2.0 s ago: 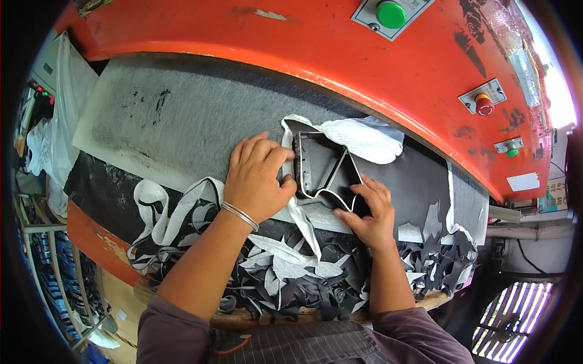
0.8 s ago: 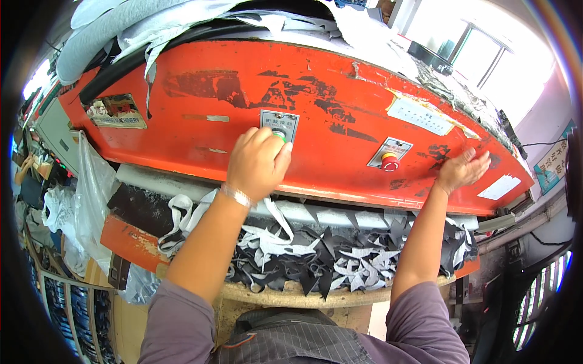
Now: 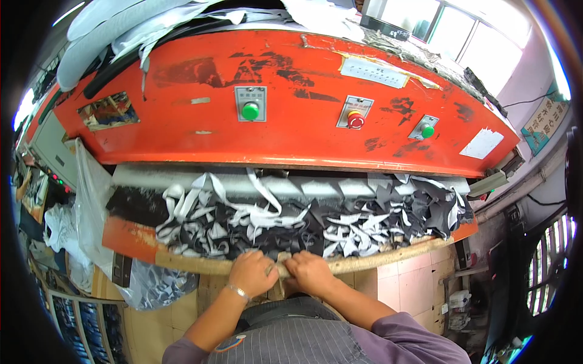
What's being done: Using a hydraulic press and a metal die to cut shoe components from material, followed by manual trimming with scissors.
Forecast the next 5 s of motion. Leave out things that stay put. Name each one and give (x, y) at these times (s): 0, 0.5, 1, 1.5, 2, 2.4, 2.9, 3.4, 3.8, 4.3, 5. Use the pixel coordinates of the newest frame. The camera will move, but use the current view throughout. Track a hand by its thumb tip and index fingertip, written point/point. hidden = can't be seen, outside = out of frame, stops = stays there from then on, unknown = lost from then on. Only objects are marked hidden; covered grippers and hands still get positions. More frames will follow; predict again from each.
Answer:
metal cutting die with crossbar: hidden (264, 154) (280, 170) (306, 159) (309, 159) (303, 159) (303, 155) (307, 157) hidden hidden (301, 157)
sliding press table with cutting board and wooden handle: (287, 205) (285, 200) (285, 200) (285, 200) (285, 200) (285, 200) (285, 200) (283, 190) (292, 185) (295, 219) (302, 208)
black cut shoe piece: hidden hidden (262, 170) (273, 158) (220, 178) stops
left hand: (276, 269)/(270, 268) (265, 188)/(265, 175) (271, 165)/(258, 145) (269, 157)/(266, 155) (247, 177)/(241, 163) (291, 183)/(289, 173) (282, 175)/(286, 159) (283, 176)/(287, 159) (271, 113)/(263, 120) (289, 286)/(283, 272) (295, 178)/(276, 141)
right hand: (290, 279)/(289, 265) (273, 170)/(266, 151) (294, 193)/(287, 171) (321, 178)/(313, 161) (324, 181)/(331, 156) (325, 188)/(331, 159) (324, 181)/(328, 156) (326, 181)/(331, 151) (453, 110)/(469, 106) (307, 286)/(305, 266) (309, 181)/(303, 150)

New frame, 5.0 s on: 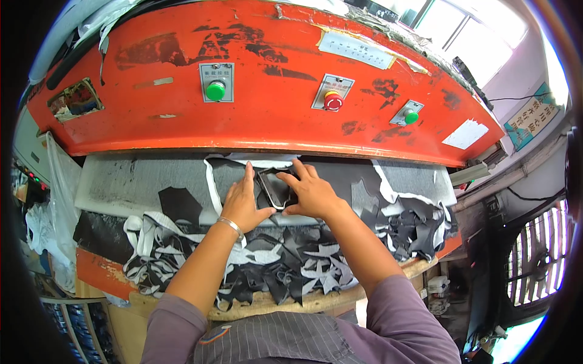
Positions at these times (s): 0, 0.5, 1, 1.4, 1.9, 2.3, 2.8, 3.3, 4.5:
metal cutting die with crossbar: (278, 188) (311, 200) (334, 180) (337, 183) (337, 183) (336, 180) (335, 184) (341, 187) (341, 187)
sliding press table with cutting board and wooden handle: (269, 217) (269, 217) (269, 217) (269, 217) (269, 217) (269, 217) (269, 217) (269, 217) (325, 203)
white-backed cut shoe piece: hidden (293, 221) (275, 244) (268, 240) stops
left hand: (271, 212)/(247, 167) (297, 228)/(289, 176) (273, 227)/(263, 214) (331, 219)/(324, 207) (332, 223)/(326, 212) (329, 219)/(324, 210) (331, 225)/(325, 211) (315, 208)/(306, 201) (313, 274)/(298, 271)
right hand: (288, 215)/(281, 176) (306, 235)/(306, 203) (340, 201)/(336, 179) (349, 208)/(357, 174) (351, 209)/(355, 175) (350, 203)/(366, 176) (351, 207)/(359, 185) (377, 190)/(395, 168) (358, 275)/(353, 261)

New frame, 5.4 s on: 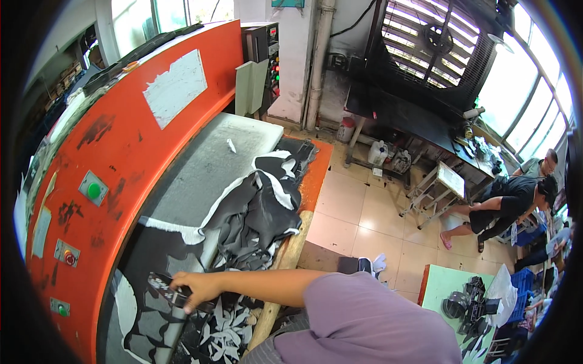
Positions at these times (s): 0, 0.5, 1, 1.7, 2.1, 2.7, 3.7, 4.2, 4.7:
metal cutting die with crossbar: (170, 291) (222, 351) (230, 350) (240, 349) stops
white-backed cut shoe piece: hidden (170, 311) (150, 271) outside (173, 312) outside hidden hidden hidden
black leather offcut with white backing: (269, 218) (269, 218) (269, 218) (269, 218) (269, 218) (269, 218) (263, 224) (272, 220) (292, 229)
left hand: outside (163, 315)/(151, 308) (135, 275)/(123, 266) outside (172, 317)/(154, 311) outside/(117, 363) (203, 329)/(201, 321) (264, 239)/(250, 237) (292, 240)/(286, 248)
right hand: (190, 315)/(171, 293) (231, 351)/(209, 331) (166, 293)/(153, 262) (195, 306)/(179, 285) (191, 321)/(174, 296) (187, 311)/(174, 286) (280, 233)/(286, 225) (261, 197)/(254, 183) (278, 200)/(272, 188)

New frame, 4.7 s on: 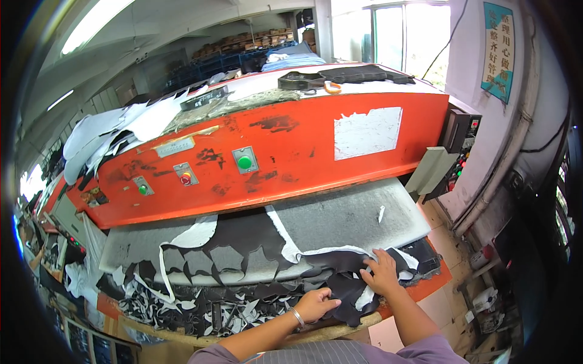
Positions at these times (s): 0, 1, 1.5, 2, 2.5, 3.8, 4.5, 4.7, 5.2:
orange-handled scissors: (328, 87) (313, 85) (346, 72) (345, 61) (343, 49) (328, 46) (316, 64) (316, 62) (338, 63)
dark steel cutting die: (301, 82) (301, 82) (310, 79) (320, 77) (331, 74) (307, 80) (307, 80) (307, 80) (328, 70)
black leather offcut with white backing: (349, 296) (326, 299) (334, 302) (341, 302) (337, 302) (329, 299) stops
left hand: (338, 302)/(329, 302) (315, 309)/(312, 299) (325, 312)/(324, 306) (328, 309)/(324, 306) (327, 310)/(324, 308) (319, 306)/(320, 300) (288, 243)/(283, 235) (298, 110)/(296, 101) (322, 71)/(318, 70)
right hand: (363, 269)/(369, 258) (311, 83)/(325, 80) (355, 66)/(358, 63) (374, 65)/(374, 65) (357, 49)/(358, 50) (333, 54)/(337, 45) (332, 73)/(326, 64) (330, 74)/(324, 73) (348, 80)/(348, 75)

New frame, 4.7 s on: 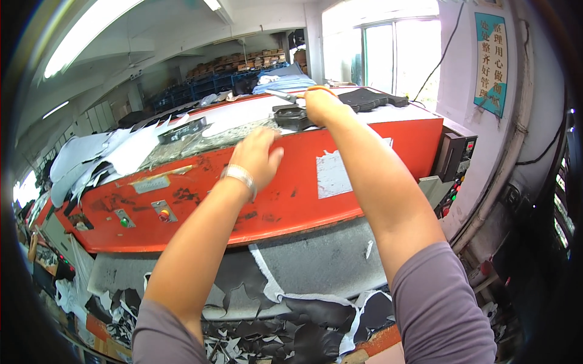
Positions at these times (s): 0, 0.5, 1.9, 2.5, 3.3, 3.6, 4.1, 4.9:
orange-handled scissors: (302, 96) (324, 95) (382, 344) (352, 346) (346, 340) (330, 335) (297, 340) (287, 321)
dark steel cutting die: (293, 117) (315, 104) (288, 100) stops
black leather offcut with white backing: (317, 344) (317, 344) (313, 337) (291, 326) (294, 290) (296, 290) (299, 291) (317, 285)
left hand: (279, 155)/(276, 144) (308, 105)/(305, 104) (305, 331)/(288, 333) (270, 332)/(277, 324) (281, 282)/(285, 272) (281, 281)/(286, 269) (289, 287)/(293, 275) (310, 275)/(312, 266)
right hand: (316, 110)/(311, 107) (337, 114)/(337, 109) (376, 359)/(383, 347) (342, 359)/(352, 349) outside/(368, 334) (314, 356)/(348, 336) (273, 350)/(311, 323) (270, 332)/(300, 319)

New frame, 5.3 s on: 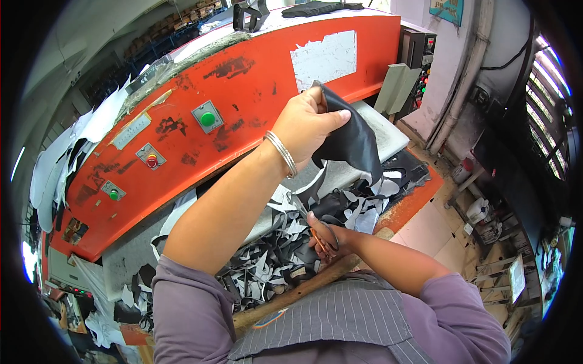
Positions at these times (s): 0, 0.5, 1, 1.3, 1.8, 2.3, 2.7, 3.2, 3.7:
orange-handled scissors: (311, 224) (306, 211) (304, 248) (382, 231) (392, 190) (369, 167) (383, 151) (419, 127) (423, 175)
black leather offcut with white backing: (348, 136) (352, 117) (345, 74) (326, 64) (307, 51) (291, 44) (299, 94) (300, 191) (335, 135)
left hand: (344, 115)/(342, 104) (347, 87)/(345, 78) (334, 40)/(334, 34) (303, 27)/(301, 21) (278, 13)/(277, 9) (256, 5)/outside (275, 47)/(279, 37) (281, 181)/(287, 166) (351, 161)/(349, 140)
right hand: (311, 211)/(312, 246) (300, 198)/(299, 228) (301, 256)/(315, 251) (376, 255)/(389, 223) (395, 195)/(385, 203) (369, 166)/(366, 191) (394, 151)/(366, 170) (433, 130)/(400, 145) (432, 175)/(408, 190)

